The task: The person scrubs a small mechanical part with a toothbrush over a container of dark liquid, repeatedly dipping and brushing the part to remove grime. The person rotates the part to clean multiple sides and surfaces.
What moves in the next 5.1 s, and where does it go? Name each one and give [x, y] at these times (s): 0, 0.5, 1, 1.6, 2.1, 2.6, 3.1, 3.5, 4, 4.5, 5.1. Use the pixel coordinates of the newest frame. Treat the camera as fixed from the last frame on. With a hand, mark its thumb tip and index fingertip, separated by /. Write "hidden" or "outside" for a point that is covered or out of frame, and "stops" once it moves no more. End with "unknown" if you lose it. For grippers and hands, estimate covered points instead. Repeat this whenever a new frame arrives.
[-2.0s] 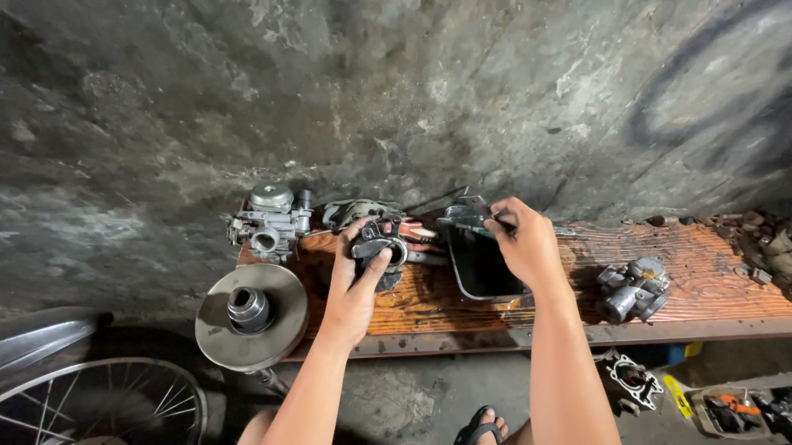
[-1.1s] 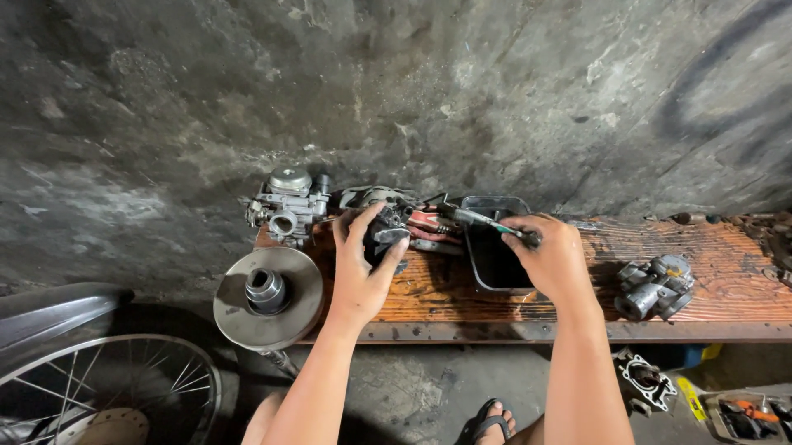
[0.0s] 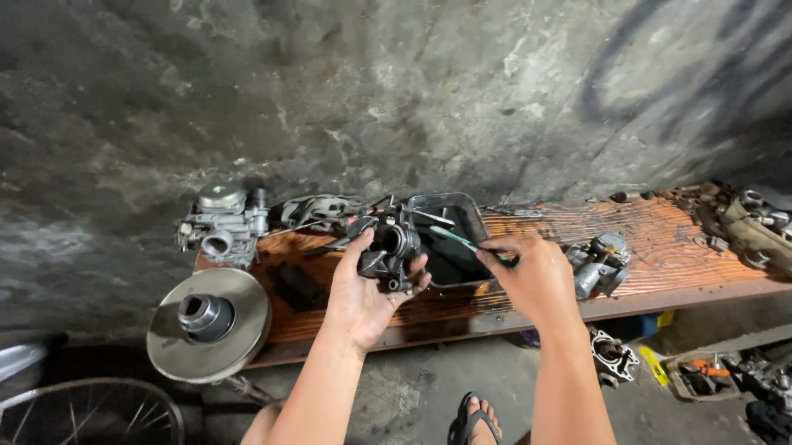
black metal brake caliper: [391, 250] [387, 246] [402, 241] [418, 243] [403, 241] stops
green and white toothbrush: [468, 244] [462, 251] [460, 250] [468, 232] [464, 234] [461, 227] [466, 244] [476, 240] [472, 250] [460, 241] [455, 246]
left hand: [374, 230]/[398, 240] [383, 242]/[374, 222] [423, 255]/[394, 214] [431, 267]/[404, 210] [421, 255]/[392, 209] [423, 257]/[397, 209] [416, 255]/[383, 204] [421, 258]/[389, 207] [418, 248]/[384, 200] [420, 254]/[392, 205] [420, 257]/[393, 208]
right hand: [484, 255]/[482, 249] [476, 262]/[475, 255] [479, 261]/[476, 255] [488, 240]/[483, 234] [482, 246]/[481, 242] [478, 232]/[474, 228] [478, 249]/[481, 245] [484, 251]/[489, 245] [487, 259]/[482, 254] [468, 247]/[472, 243] [466, 249]/[467, 249]

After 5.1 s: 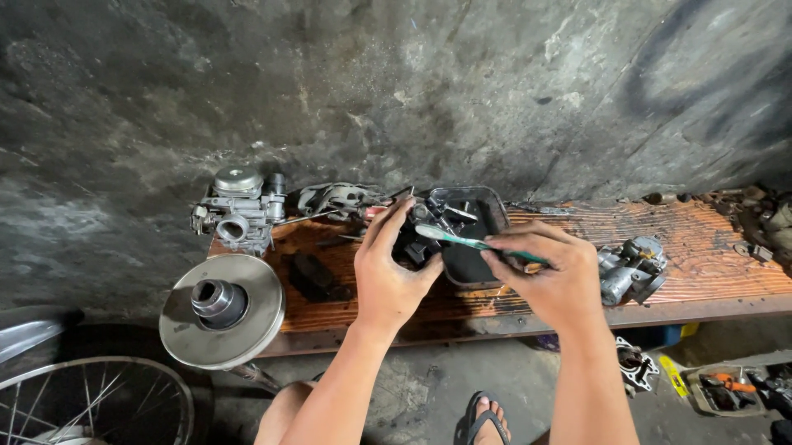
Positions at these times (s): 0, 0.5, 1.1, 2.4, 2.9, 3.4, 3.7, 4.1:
black metal brake caliper: [420, 230] [415, 229] [414, 225] [425, 229] [422, 217] [435, 218] [444, 212] [437, 206]
green and white toothbrush: [475, 244] [484, 245] [499, 248] [489, 220] [483, 208] [494, 206] [500, 205] [505, 197]
left hand: [437, 253]/[412, 201] [434, 247]/[404, 198] [429, 248]/[398, 197] [429, 252]/[413, 199] [427, 244]/[446, 218] [429, 248]/[462, 224] [435, 240]/[464, 226] [425, 233]/[457, 212]
right hand: [486, 247]/[488, 247] [490, 250]/[499, 250] [503, 259]/[511, 252] [504, 226]/[505, 225] [468, 226]/[459, 258] [476, 229]/[465, 263] [483, 239]/[483, 265] [479, 212]/[469, 237]

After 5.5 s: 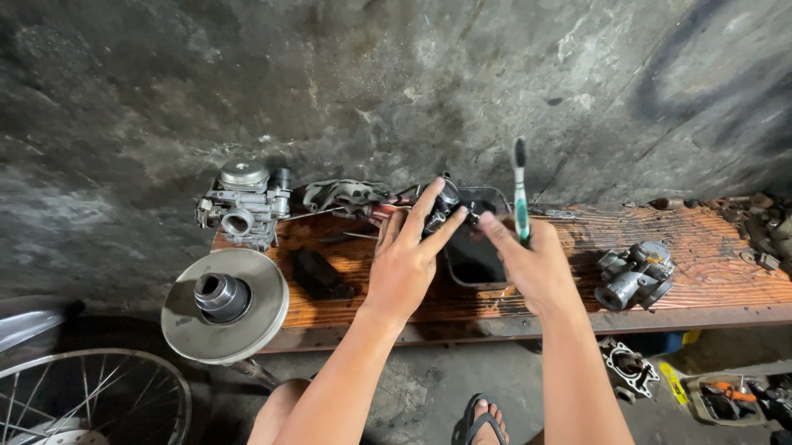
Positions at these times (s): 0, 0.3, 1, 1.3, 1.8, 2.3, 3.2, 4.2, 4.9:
black metal brake caliper: [443, 209] [443, 211] [444, 211] [444, 212] [444, 216] [443, 216] [428, 205] [426, 190] [416, 209]
green and white toothbrush: [521, 198] [514, 201] [522, 201] [521, 203] [513, 203] [516, 201] [503, 187] [503, 143] [485, 214]
left hand: [434, 235]/[470, 211] [436, 236]/[468, 213] [435, 239]/[467, 215] [433, 240]/[470, 216] [436, 239]/[470, 217] [430, 238]/[468, 216] [430, 229]/[443, 199] [438, 207]/[439, 173] [433, 229]/[368, 183]
right hand: [496, 223]/[492, 237] [486, 216]/[486, 245] [470, 231]/[482, 219] [470, 225]/[477, 226] [468, 241]/[481, 228] [479, 230]/[477, 232] [455, 219]/[462, 202] [456, 190]/[466, 172] [475, 255]/[495, 252]

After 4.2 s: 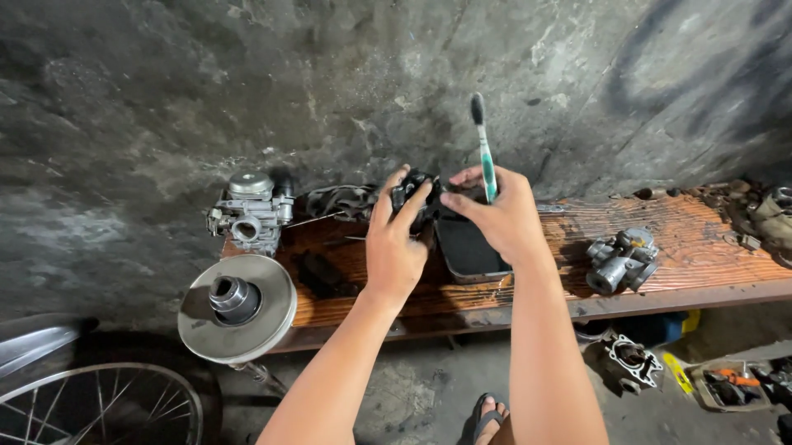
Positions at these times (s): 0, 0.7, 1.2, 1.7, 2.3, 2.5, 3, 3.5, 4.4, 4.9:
black metal brake caliper: [417, 200] [409, 219] [407, 230] [416, 238] [424, 244] [423, 243] [433, 243] [433, 238] [430, 243] [423, 245]
green and white toothbrush: [485, 153] [475, 220] [483, 255] [503, 242] [489, 239] [477, 249] [478, 240] [475, 235] [471, 239] [465, 237]
left hand: [430, 216]/[429, 184] [426, 236]/[363, 197] [420, 244]/[373, 196] [431, 260]/[377, 200] [444, 267]/[394, 202] [445, 266]/[394, 201] [449, 268]/[412, 197] [455, 266]/[411, 191] [448, 271]/[406, 196] [442, 271]/[396, 200]
right hand: [445, 199]/[454, 182] [468, 259]/[487, 255] [498, 266]/[498, 257] [527, 257]/[518, 245] [503, 249]/[497, 238] [495, 257]/[490, 249] [494, 246]/[488, 238] [494, 246]/[488, 236] [488, 252]/[481, 242] [482, 247]/[475, 236]

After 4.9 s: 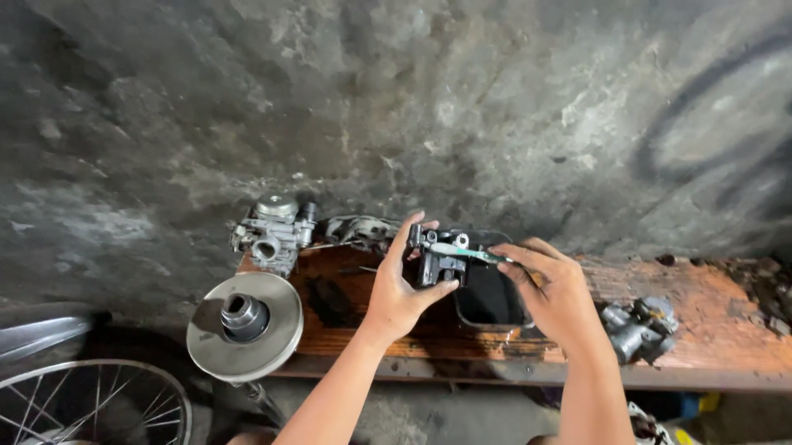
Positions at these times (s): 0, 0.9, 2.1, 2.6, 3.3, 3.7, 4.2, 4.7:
black metal brake caliper: [441, 258] [433, 262] [433, 262] [432, 260] [421, 255] [443, 255] [449, 250] [442, 250]
green and white toothbrush: [483, 256] [499, 286] [474, 262] [522, 252] [506, 288] [505, 253] [508, 247] [504, 260]
left hand: [457, 285]/[420, 213] [447, 288]/[415, 221] [442, 288]/[418, 218] [444, 287]/[421, 223] [434, 267]/[421, 224] [468, 279]/[450, 227] [478, 270]/[458, 226] [467, 270]/[447, 219]
right hand: [498, 267]/[492, 256] [517, 299]/[513, 290] [489, 268]/[485, 260] [531, 263]/[532, 262] [519, 301]/[516, 293] [520, 268]/[518, 262] [519, 258]/[521, 254] [514, 272]/[516, 266]

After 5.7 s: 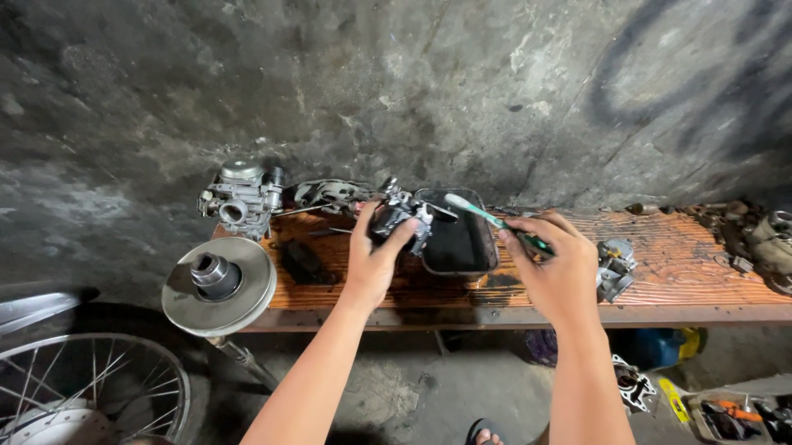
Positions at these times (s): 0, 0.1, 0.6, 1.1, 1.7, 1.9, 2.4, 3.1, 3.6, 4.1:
black metal brake caliper: [400, 219] [397, 217] [399, 225] [407, 219] [412, 226] [411, 229] [422, 234] [419, 247] [415, 252] [413, 245]
green and white toothbrush: [495, 221] [488, 224] [476, 247] [474, 246] [491, 236] [469, 243] [486, 237] [488, 242] [481, 258] [510, 245]
left hand: [419, 221]/[399, 205] [408, 219]/[387, 200] [420, 243]/[387, 203] [425, 239]/[397, 208] [433, 244]/[403, 211] [432, 247]/[404, 211] [434, 250]/[414, 216] [420, 258]/[415, 225] [429, 264]/[423, 225] [430, 259]/[415, 221]
right hand: [505, 234]/[508, 227] [501, 237]/[503, 231] [484, 256]/[488, 252] [484, 257]/[488, 249] [497, 251]/[499, 241] [479, 250]/[479, 247] [496, 246]/[498, 244] [496, 251]/[500, 248] [486, 264]/[494, 259] [516, 255]/[523, 252]

